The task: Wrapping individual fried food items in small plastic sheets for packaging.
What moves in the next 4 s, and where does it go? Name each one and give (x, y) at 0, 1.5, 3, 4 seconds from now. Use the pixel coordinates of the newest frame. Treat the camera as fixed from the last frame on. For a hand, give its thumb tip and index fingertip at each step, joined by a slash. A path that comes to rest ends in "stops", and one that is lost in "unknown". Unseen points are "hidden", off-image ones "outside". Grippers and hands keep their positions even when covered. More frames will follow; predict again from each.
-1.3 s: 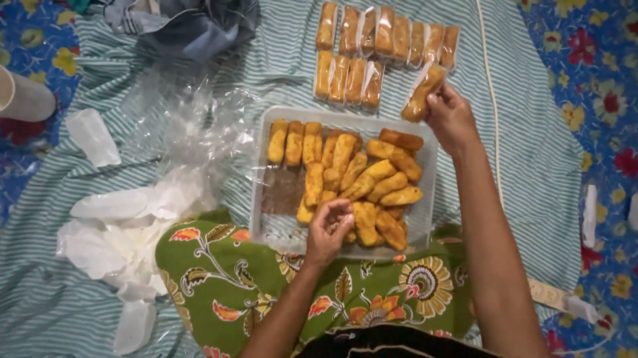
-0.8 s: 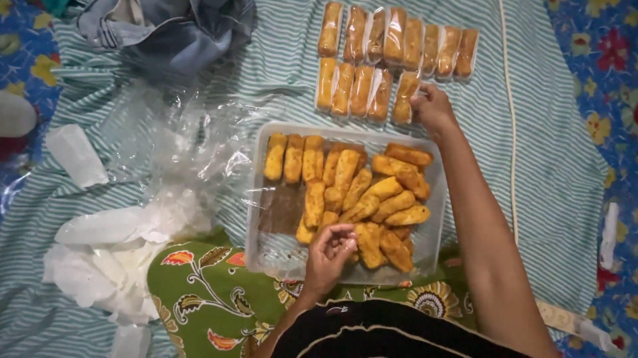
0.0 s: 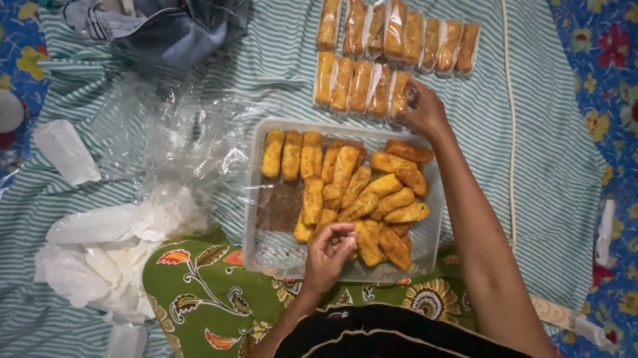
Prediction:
plastic-wrapped fried roll: (400, 94) (396, 118) stops
left hand: (353, 239)/(353, 229) (386, 316)/(392, 277) (310, 209)/(309, 206) (200, 195)/(214, 190)
right hand: (394, 115)/(407, 78) (372, 246)/(336, 232) (462, 265)/(418, 230) (462, 263)/(424, 233)

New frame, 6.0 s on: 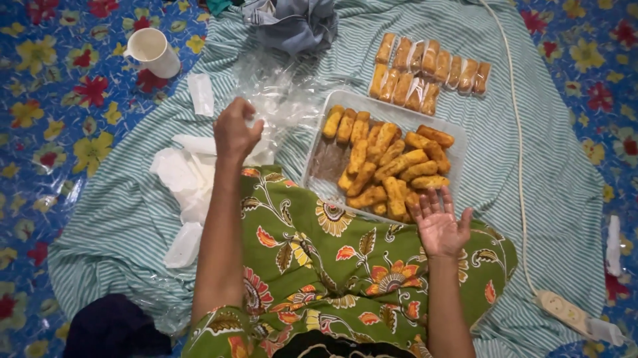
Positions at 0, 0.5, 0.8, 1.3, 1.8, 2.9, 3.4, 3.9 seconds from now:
small clear plastic wrapper: (261, 111) (333, 154) (390, 187) (399, 190) (397, 191) (431, 172) (407, 171) (428, 178)
left hand: (260, 123)/(254, 113) (315, 134)/(309, 124) (374, 174)/(364, 170) (374, 174)/(372, 170) (376, 172)/(372, 167) (391, 197)/(388, 181) (384, 190)/(379, 166) (398, 209)/(393, 172)
right hand: (473, 211)/(445, 188) (459, 207)/(439, 185) (434, 211)/(421, 187) (424, 203)/(428, 198) (426, 202)/(427, 202) (429, 193)/(432, 189) (406, 199)/(435, 186) (420, 197)/(421, 196)

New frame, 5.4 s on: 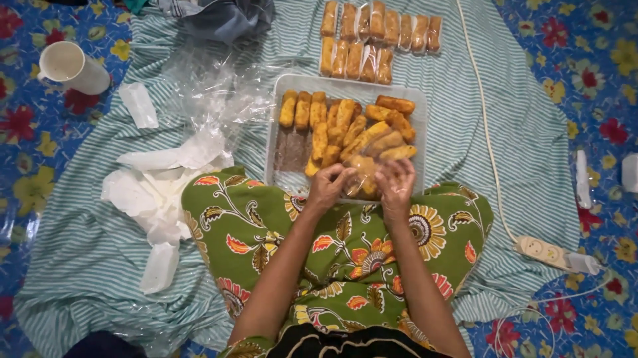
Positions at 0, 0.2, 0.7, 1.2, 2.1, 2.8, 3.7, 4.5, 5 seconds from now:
small clear plastic wrapper: (372, 164) (371, 168) (368, 168) (372, 162) (368, 158) (377, 146) (390, 168) (401, 178) (390, 172)
left hand: (353, 169)/(350, 183) (356, 169)/(350, 185) (357, 173)/(349, 186) (356, 177)/(347, 189) (349, 176)/(353, 173) (349, 176)/(356, 160) (351, 193)/(362, 176) (360, 185)/(362, 178) (353, 175)/(353, 175)
right hand: (376, 173)/(404, 158) (356, 185)/(399, 160) (357, 185)/(363, 172) (353, 190)/(358, 184) (360, 176)/(366, 180) (373, 176)/(380, 179) (438, 161)/(419, 147) (427, 161)/(406, 150) (407, 155)/(399, 150)

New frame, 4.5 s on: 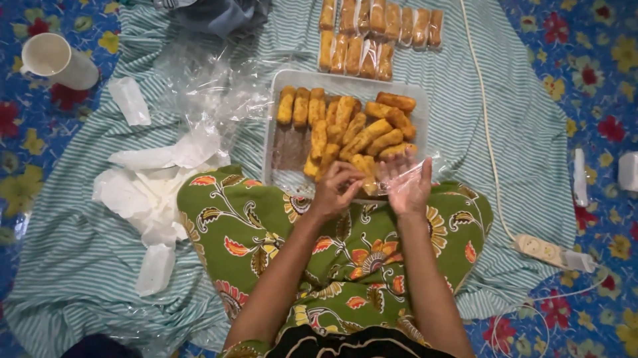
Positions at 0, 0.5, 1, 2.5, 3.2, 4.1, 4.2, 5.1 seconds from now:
small clear plastic wrapper: (404, 177) (393, 170) (392, 162) (400, 178) (410, 174) stops
white oval paper liner: (196, 147) hidden hidden (138, 135) (329, 144) (333, 175) (326, 172) (277, 144)
left hand: (362, 184)/(364, 177) (355, 173)/(355, 173) (340, 173)/(342, 166) (109, 152)/(105, 149) (307, 170)/(303, 158) (298, 162)/(321, 154) (299, 156)/(326, 152) (241, 140)/(268, 129)
right hand: (430, 159)/(408, 148) (409, 153)/(400, 148) (415, 156)/(409, 150) (416, 173)/(405, 187) (359, 172)/(362, 155) (341, 164)/(343, 157) (334, 163)/(338, 153) (322, 160)/(341, 144)

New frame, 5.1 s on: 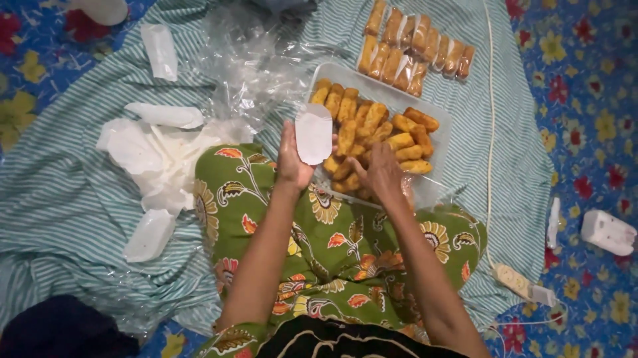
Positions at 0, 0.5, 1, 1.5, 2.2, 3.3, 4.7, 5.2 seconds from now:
white oval paper liner: (313, 134) (312, 135) (311, 137) (322, 138) (355, 151) (362, 164) (376, 170) (375, 172)
golden fried roll: (347, 165) (347, 165) (347, 165) (355, 160) (367, 154) (355, 163) (365, 174) (365, 173)
left hand: (285, 122)/(311, 117) (283, 124)/(311, 118) (285, 123)/(314, 119) (296, 125)/(322, 121) (341, 144)/(359, 139) (358, 158)/(364, 152) (363, 192)/(372, 159) (362, 191)/(374, 158)
right hand: (351, 160)/(372, 148) (343, 165)/(364, 151) (334, 167)/(355, 149) (346, 163)/(366, 149) (359, 161)/(380, 141) (385, 152)/(391, 146) (381, 182)/(383, 166) (394, 177)/(394, 165)

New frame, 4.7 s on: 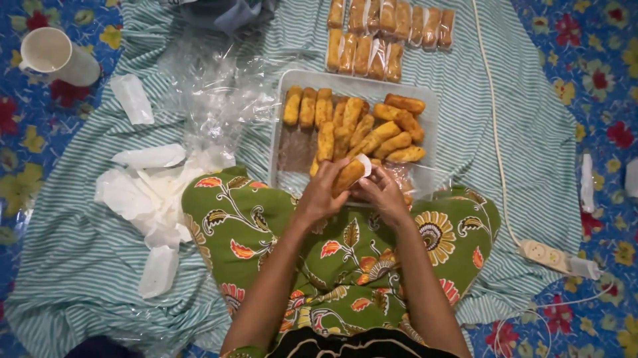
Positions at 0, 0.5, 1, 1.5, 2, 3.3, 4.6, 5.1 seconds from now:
small clear plastic wrapper: (414, 181) (414, 181) (414, 181) (405, 178) (397, 181) (399, 180) (396, 169) (385, 173)
white oval paper liner: (356, 171) (354, 174) (355, 174) (337, 159) (345, 164) (350, 168) (361, 167) (354, 171)
golden fried roll: (348, 176) (347, 176) (346, 176) (329, 164) (337, 169) (342, 172) (350, 171) (345, 174)
left hand: (348, 196)/(349, 161) (346, 195)/(350, 161) (343, 193)/(349, 167) (334, 181)/(327, 152) (337, 185)/(335, 156) (340, 188)/(341, 161) (349, 186)/(345, 159) (340, 190)/(344, 166)
right hand: (362, 183)/(364, 165) (372, 176)/(372, 163) (392, 183)/(393, 164) (409, 183)/(414, 166) (386, 182)/(383, 168) (410, 188)/(394, 174) (398, 172)/(395, 170) (382, 182)/(382, 171)

